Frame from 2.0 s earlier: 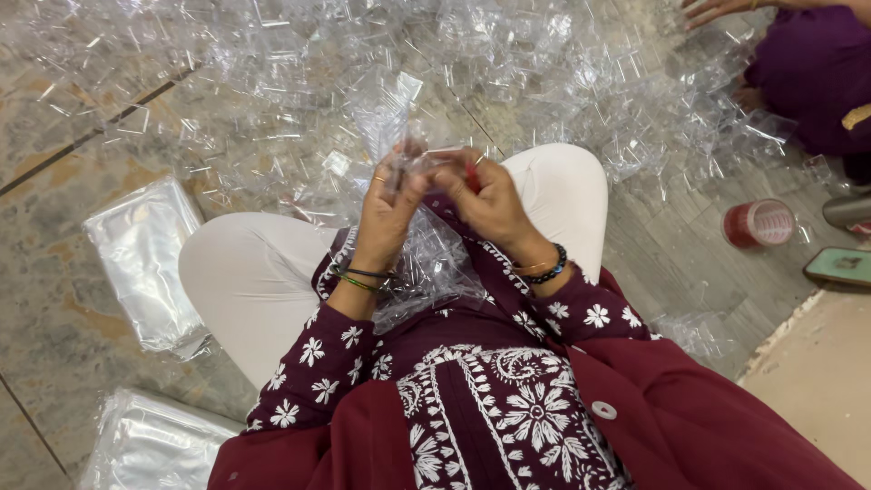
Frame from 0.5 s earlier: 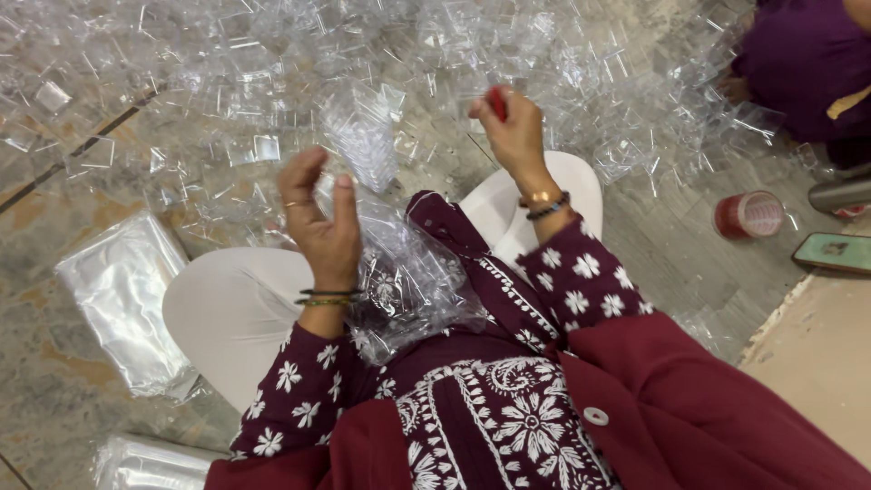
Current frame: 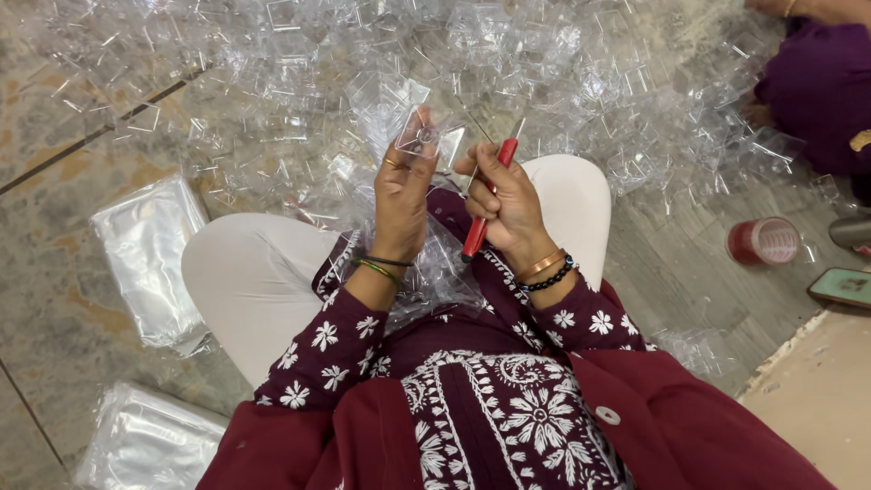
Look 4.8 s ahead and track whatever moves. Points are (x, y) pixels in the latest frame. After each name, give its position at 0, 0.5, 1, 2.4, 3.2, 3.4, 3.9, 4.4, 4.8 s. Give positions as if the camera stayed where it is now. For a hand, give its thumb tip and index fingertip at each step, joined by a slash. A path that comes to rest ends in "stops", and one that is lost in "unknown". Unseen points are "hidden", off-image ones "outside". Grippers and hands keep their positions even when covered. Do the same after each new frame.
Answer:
red craft knife: (491, 193) (483, 207) (518, 182) (574, 172) (456, 182) (447, 185) (475, 211) (448, 211) (439, 223)
small clear plastic box: (425, 140) (451, 179) (460, 139) (417, 200) (382, 195) (360, 195) (377, 200) (372, 204) (364, 197)
left hand: (428, 150)/(425, 117) (430, 183)/(429, 181) (435, 119)/(443, 113) (391, 165)/(413, 170) (406, 210)/(350, 129) (376, 207)/(340, 132) (411, 216)/(358, 137) (390, 211)/(352, 139) (382, 205)/(339, 143)
right hand: (490, 150)/(479, 154) (473, 177)/(470, 179) (525, 137)/(511, 145) (529, 153)/(532, 146) (440, 184)/(428, 185) (452, 190)/(442, 186) (415, 249)/(450, 212) (420, 248)/(455, 219) (414, 232)/(448, 232)

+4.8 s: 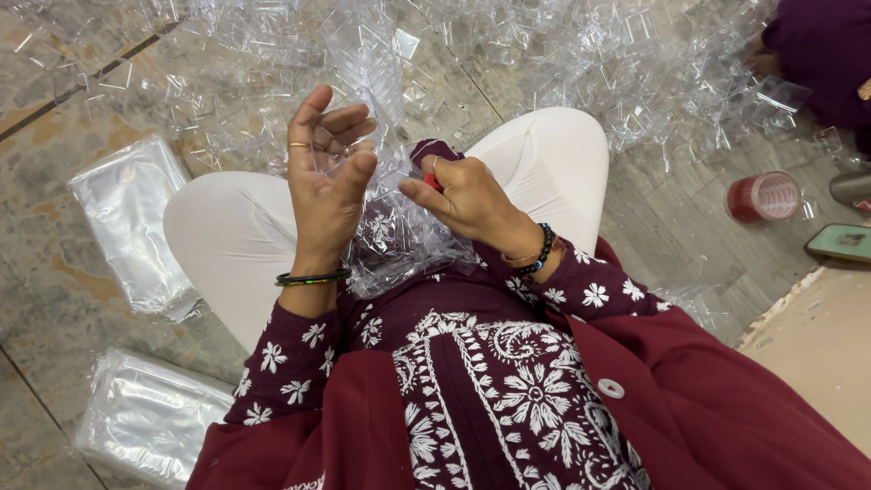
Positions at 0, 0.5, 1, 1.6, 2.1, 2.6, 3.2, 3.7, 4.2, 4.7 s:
red craft knife: (431, 180) (474, 130) (458, 142) (469, 176) (442, 159) (440, 174) (441, 157) (444, 202) (428, 211) (426, 203)
small clear plastic box: (351, 150) (378, 142) (350, 130) (385, 145) (370, 135) (391, 148) (365, 159) (395, 172) stops
left hand: (370, 156)/(324, 93) (370, 134)/(364, 109) (363, 126)/(338, 89) (400, 160)/(358, 92) (388, 151)/(344, 93) (426, 172)/(373, 109) (282, 128)/(348, 110) (305, 122)/(398, 121) (328, 121)/(409, 137) (322, 118)/(409, 139)
right hand: (405, 189)/(441, 191) (437, 109)/(414, 82) (458, 149)/(449, 131) (434, 155)/(432, 153) (423, 171)/(447, 172) (415, 195)/(441, 177) (426, 166)/(437, 157) (454, 215)/(431, 196) (436, 224)/(419, 203) (435, 215)/(423, 195)

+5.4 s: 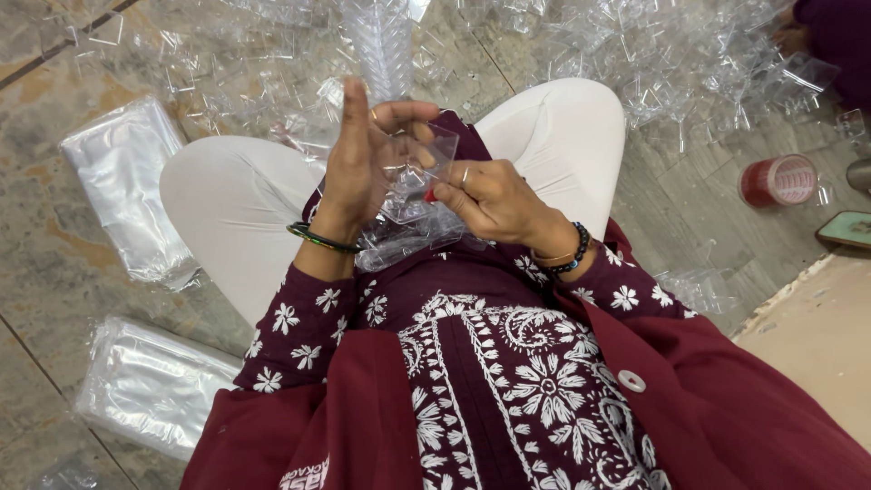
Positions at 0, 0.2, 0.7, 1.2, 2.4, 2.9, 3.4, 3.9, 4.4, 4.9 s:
red craft knife: (431, 195) (442, 235) (457, 158) outside (473, 55) (471, 96) stops
stack of nested clear plastic boxes: (380, 46) (380, 46) (380, 46) (376, 36) (360, 37) (344, 44) (406, 1) (528, 58) (553, 143) (546, 189)
crumpled clear plastic bag: (412, 225) (412, 225) (412, 225) (412, 225) (412, 225) (412, 225) (412, 225) (406, 189) (427, 169) (453, 170)
left hand: (340, 89)/(430, 118) (341, 87)/(420, 111) (388, 108)/(416, 107) (405, 84)/(340, 26) (393, 87)/(342, 54) (380, 79)/(330, 64) (382, 105)/(322, 52) (381, 232)/(375, 230) (395, 51)/(394, 73) (462, 91)/(441, 90)
right hand: (438, 190)/(442, 191) (446, 228)/(442, 242) (428, 173)/(439, 162) outside/(416, 4) (467, 79)/(478, 62) (376, 118)/(397, 50) (401, 72)/(420, 13) (522, 138)/(556, 79) (589, 211)/(597, 143) (597, 236)/(613, 174)

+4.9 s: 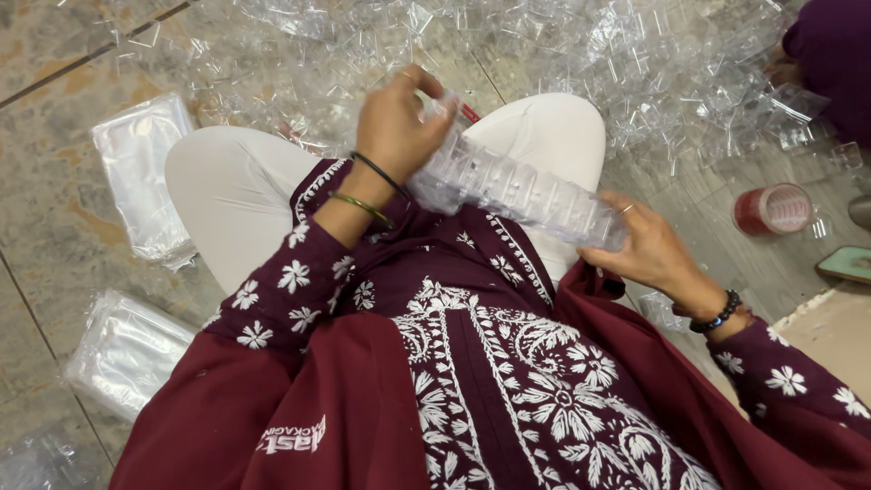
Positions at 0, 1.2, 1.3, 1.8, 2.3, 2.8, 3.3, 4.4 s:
red craft knife: (470, 113) (470, 113) (470, 113) (470, 113) (468, 47) (424, 69) (400, 81) (407, 112)
stack of nested clear plastic boxes: (524, 193) (396, 156) (394, 163) (372, 160) stops
crumpled clear plastic bag: (435, 170) (392, 158) (401, 173) (393, 192) (388, 184) (388, 204) stops
small clear plastic box: hidden hidden hidden hidden hidden (395, 103) (373, 90) (372, 124)
left hand: (452, 101)/(433, 99) (481, 206)/(484, 197) (473, 244)/(482, 232) (410, 271)/(417, 268) (369, 247)/(378, 224) (362, 109)/(364, 102) (357, 86)/(363, 67) (331, 105)/(382, 109)
right hand: (583, 250)/(600, 190) (456, 252)/(452, 238) (462, 271)/(457, 246) (482, 104)/(489, 87) (467, 68)/(473, 55) (426, 82)/(428, 78) (402, 96)/(395, 104) (397, 140)/(393, 136)

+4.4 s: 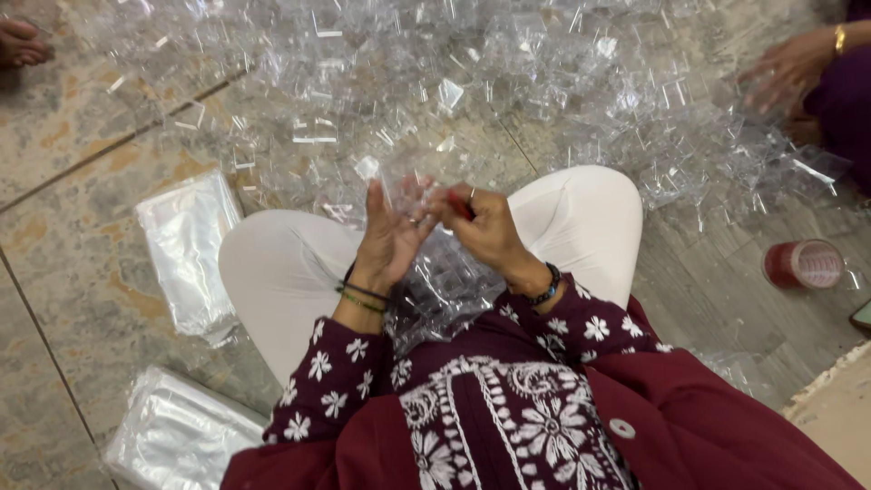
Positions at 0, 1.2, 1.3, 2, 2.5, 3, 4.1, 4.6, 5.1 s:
red craft knife: (460, 206) (467, 201) (465, 198) (449, 227) (449, 225) (432, 205) (466, 212) (457, 242) (477, 244)
small clear plastic box: (408, 195) (391, 207) (392, 205) (419, 202) (414, 201) (385, 202) (415, 216) (403, 209) (420, 213)
left hand: (371, 181)/(414, 176) (355, 187)/(387, 186) (356, 186)/(386, 181) (414, 215)/(390, 154) (429, 230)/(400, 160) (363, 211)/(360, 142) (441, 264)/(397, 161) (434, 249)/(377, 152) (422, 225)/(393, 172)
right hand: (435, 211)/(429, 207) (424, 214)/(425, 221) (426, 213)/(427, 219) (437, 212)/(444, 217) (436, 214)/(434, 215) (457, 206)/(449, 197) (454, 263)/(486, 203) (434, 253)/(469, 244) (476, 197)/(465, 210)

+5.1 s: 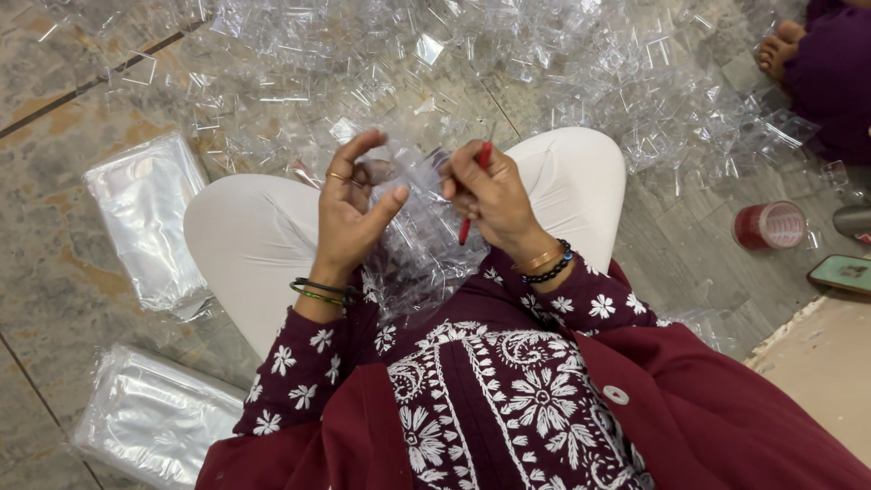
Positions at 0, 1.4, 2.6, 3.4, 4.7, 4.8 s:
red craft knife: (475, 191) (457, 102) (496, 171) (499, 161) (462, 188) (460, 193)
small clear plastic box: hidden hidden (442, 137) (418, 177) (396, 159) (392, 158)
left hand: (404, 189)/(372, 133) (332, 118)/(331, 122) (405, 129)/(404, 128) (374, 148)/(416, 142) (423, 181)/(373, 126) (418, 176)/(365, 123)
right hand: (460, 159)/(449, 173) (448, 128)/(451, 86) (476, 150)/(457, 121) (472, 160)/(463, 141) (440, 190)/(462, 202) (433, 199)/(457, 212)

